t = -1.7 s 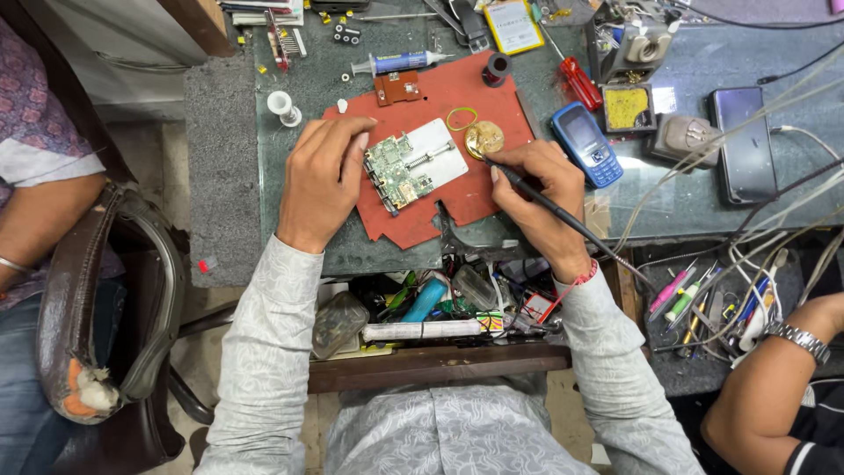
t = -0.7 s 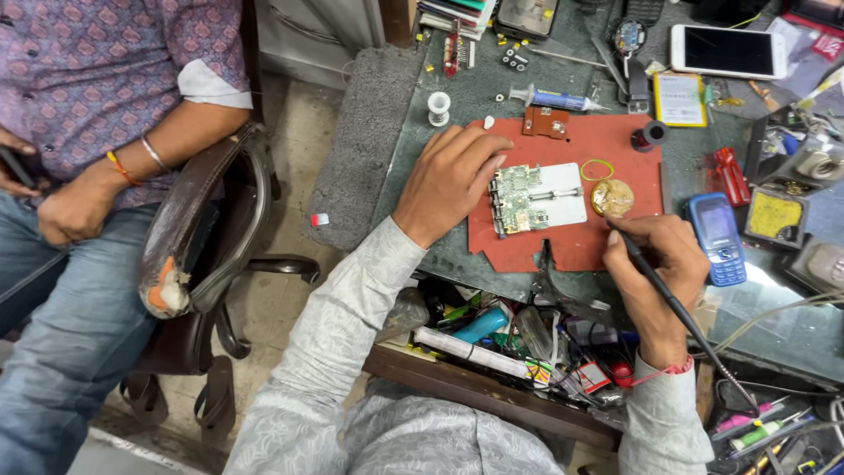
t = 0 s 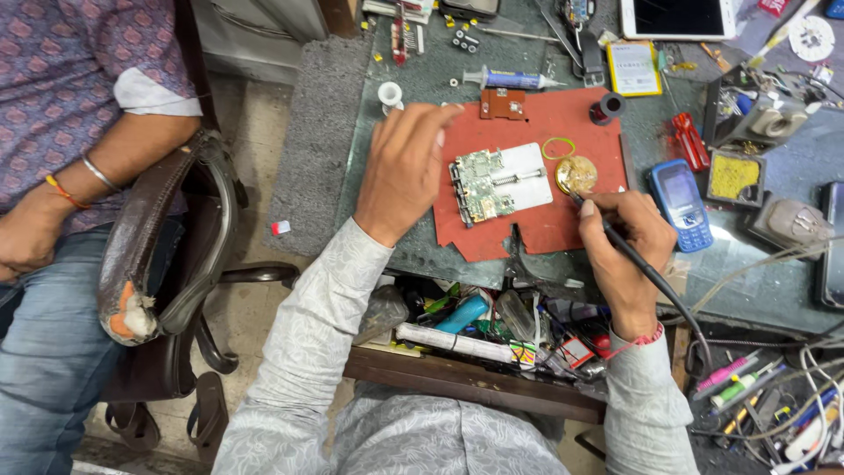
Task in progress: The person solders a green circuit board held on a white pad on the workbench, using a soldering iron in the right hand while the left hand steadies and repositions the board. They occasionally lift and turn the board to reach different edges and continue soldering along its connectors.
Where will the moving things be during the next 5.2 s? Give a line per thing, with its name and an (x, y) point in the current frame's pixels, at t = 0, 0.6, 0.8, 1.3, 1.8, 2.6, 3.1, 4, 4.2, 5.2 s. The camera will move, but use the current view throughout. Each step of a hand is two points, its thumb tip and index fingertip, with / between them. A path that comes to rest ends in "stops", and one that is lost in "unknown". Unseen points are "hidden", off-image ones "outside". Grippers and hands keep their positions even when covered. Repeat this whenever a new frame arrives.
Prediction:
black soldering iron: (640, 261) (646, 260) (650, 260) (647, 253) (648, 248) (641, 281) (627, 280) (622, 268) (632, 269) (628, 264)
green circuit board in white holder: (498, 183) (498, 183) (498, 183) (501, 186) (492, 208) (489, 198) (498, 201) (485, 217) (485, 217) (502, 203)
left hand: (437, 133)/(452, 110) (336, 181)/(223, 164) (369, 206)/(308, 139) (470, 199)/(498, 185) (475, 244)/(490, 188) (457, 178)/(482, 168) (467, 198)/(466, 184) (395, 182)/(355, 150) (379, 215)/(333, 173) (515, 255)/(514, 166)
right hand: (590, 207)/(591, 200) (603, 200)/(600, 193) (606, 199)/(601, 194) (612, 194)/(605, 191) (621, 194)/(615, 185) (616, 214)/(614, 199) (587, 224)/(578, 217) (588, 217)/(577, 206) (596, 213)/(588, 202) (604, 208)/(600, 194)

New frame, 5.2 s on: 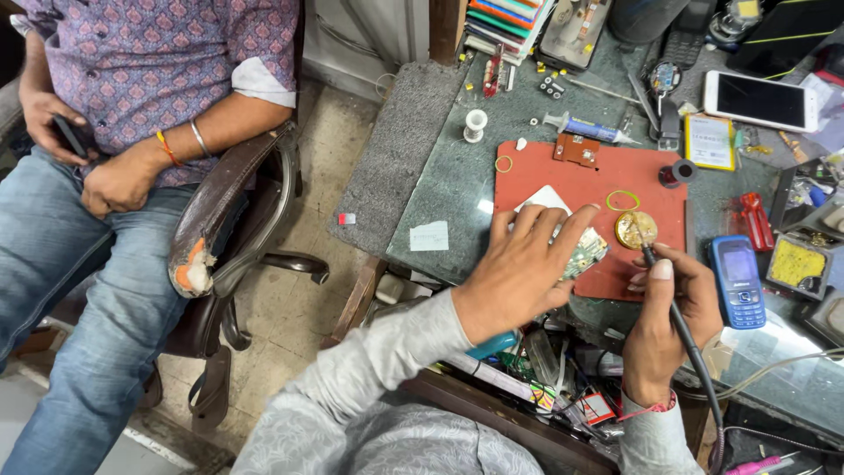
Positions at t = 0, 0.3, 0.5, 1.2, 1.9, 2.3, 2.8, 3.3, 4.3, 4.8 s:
black soldering iron: (679, 323) (676, 324) (674, 325) (646, 325) (644, 317) (639, 315) (632, 322) stops
left hand: (567, 290)/(587, 205) (534, 278)/(594, 224) (545, 293)/(583, 218) (557, 288)/(583, 224) (563, 286)/(569, 222) stops
right hand: (664, 264)/(661, 251) (651, 267)/(649, 256) (647, 267)/(644, 258) (597, 276)/(608, 270) (598, 267)/(610, 265) (595, 267)/(607, 265) (588, 272)/(604, 268) (591, 270)/(605, 268) (590, 268)/(606, 265) (586, 274)/(604, 270)

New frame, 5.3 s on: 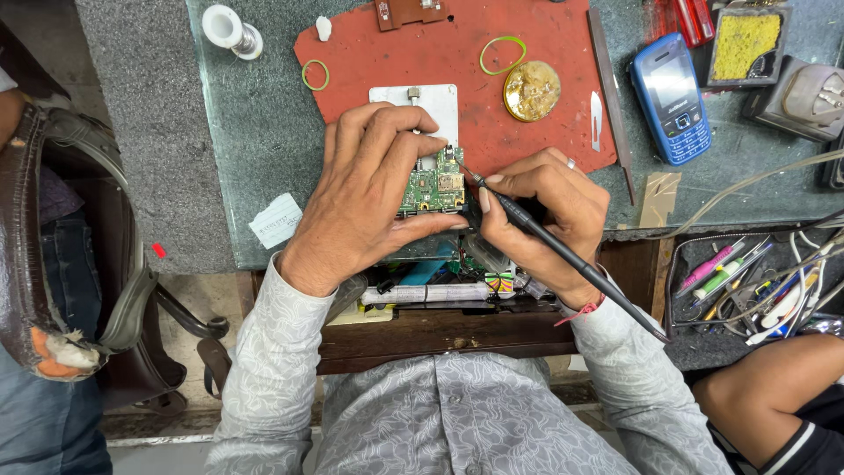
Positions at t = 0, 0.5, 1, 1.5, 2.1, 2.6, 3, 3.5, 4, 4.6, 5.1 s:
black soldering iron: (551, 241) (548, 241) (547, 243) (552, 241) (549, 241) (550, 239) (552, 241) (550, 241) (552, 245) (554, 246) (579, 230)
left hand: (460, 229)/(433, 143) (460, 228)/(433, 144) (462, 229)/(432, 146) (459, 228)/(429, 147) (458, 230)/(428, 147) (458, 228)/(426, 148) (459, 232)/(428, 149) (459, 231)/(427, 147) (460, 230)/(427, 148) (458, 230)/(426, 148) (477, 218)/(423, 142)
right hand: (483, 195)/(501, 186) (480, 196)/(500, 188) (483, 197)/(503, 189) (487, 191)/(507, 183) (481, 191)/(500, 182) (484, 190)/(501, 181) (483, 191)/(500, 182) (483, 192)/(500, 184) (483, 193)/(502, 188) (485, 195)/(502, 186) (535, 170)/(547, 162)

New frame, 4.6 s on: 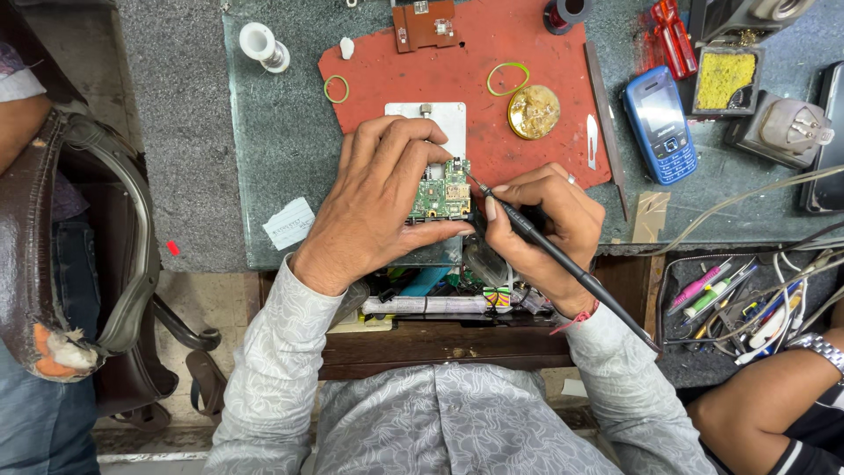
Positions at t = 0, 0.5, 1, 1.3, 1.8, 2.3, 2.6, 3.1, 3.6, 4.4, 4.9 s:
black soldering iron: (554, 252) (577, 238) (598, 247) (603, 248) (598, 246) (573, 242) (552, 252) (556, 249) (549, 252) stops
green circuit board in white holder: (435, 172) (438, 163) (432, 177) (430, 181) (424, 170) (461, 185) (454, 181) (454, 167) stops
left hand: (464, 235)/(437, 157) (483, 224)/(436, 151) (398, 175)/(425, 160) (404, 167)/(407, 147) (417, 195)/(393, 193) (431, 219)/(415, 208) (420, 220)/(413, 194) (405, 226)/(420, 194) (413, 219)/(424, 193) stops
right hand: (490, 203)/(506, 196) (537, 181)/(548, 175) (558, 180)/(565, 170) (561, 179)/(566, 166) (553, 186)/(560, 171) (512, 197)/(526, 176) (484, 215)/(496, 202) (481, 219)/(489, 206) (477, 222)/(483, 209) stops

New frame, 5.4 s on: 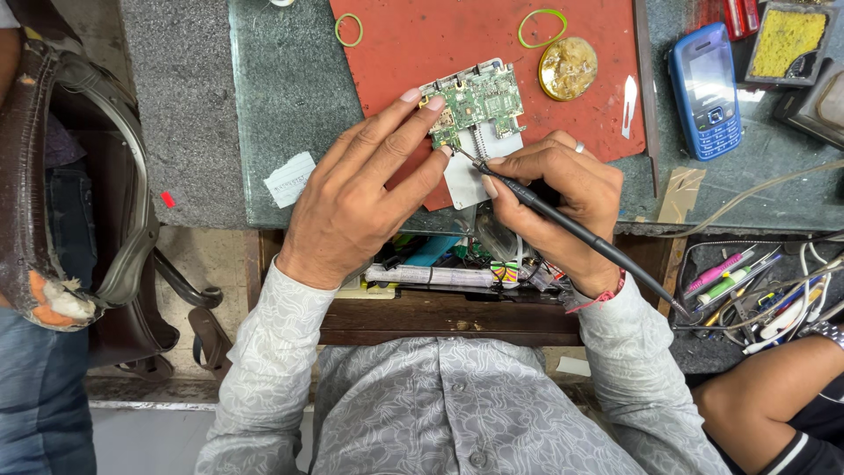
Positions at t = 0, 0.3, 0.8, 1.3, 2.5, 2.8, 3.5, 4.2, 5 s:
black soldering iron: (567, 224) (568, 223) (572, 226) (571, 226) (570, 228) (572, 230) (571, 232) (577, 234) (646, 186)
right hand: (491, 184)/(502, 170) (491, 184)/(505, 170) (491, 184)/(505, 170) (490, 183)/(501, 169) (490, 185)/(504, 174) (491, 186)/(502, 175) (491, 188)/(503, 177) (494, 186)/(508, 178) (592, 111)/(598, 109)

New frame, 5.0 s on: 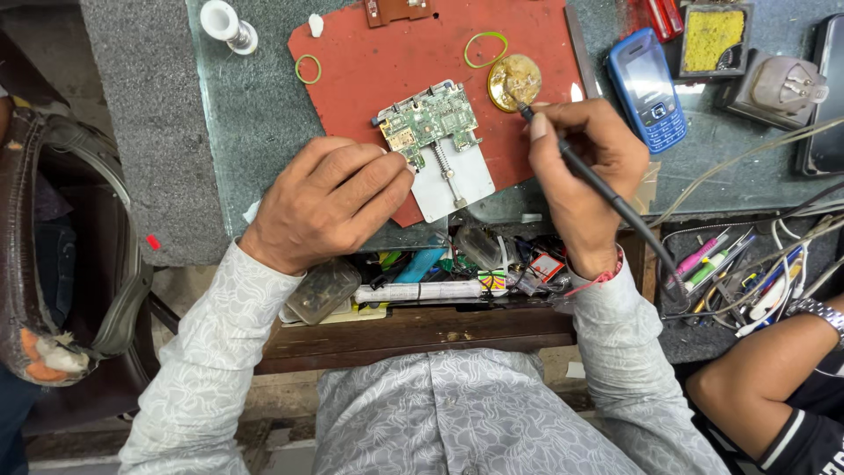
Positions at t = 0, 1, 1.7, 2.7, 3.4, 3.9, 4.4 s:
black soldering iron: (596, 182) (566, 200) (524, 238) (511, 239) stops
right hand: (537, 119)/(542, 116) (519, 136)/(524, 124) (461, 202)/(465, 183) (455, 206)/(453, 190) stops

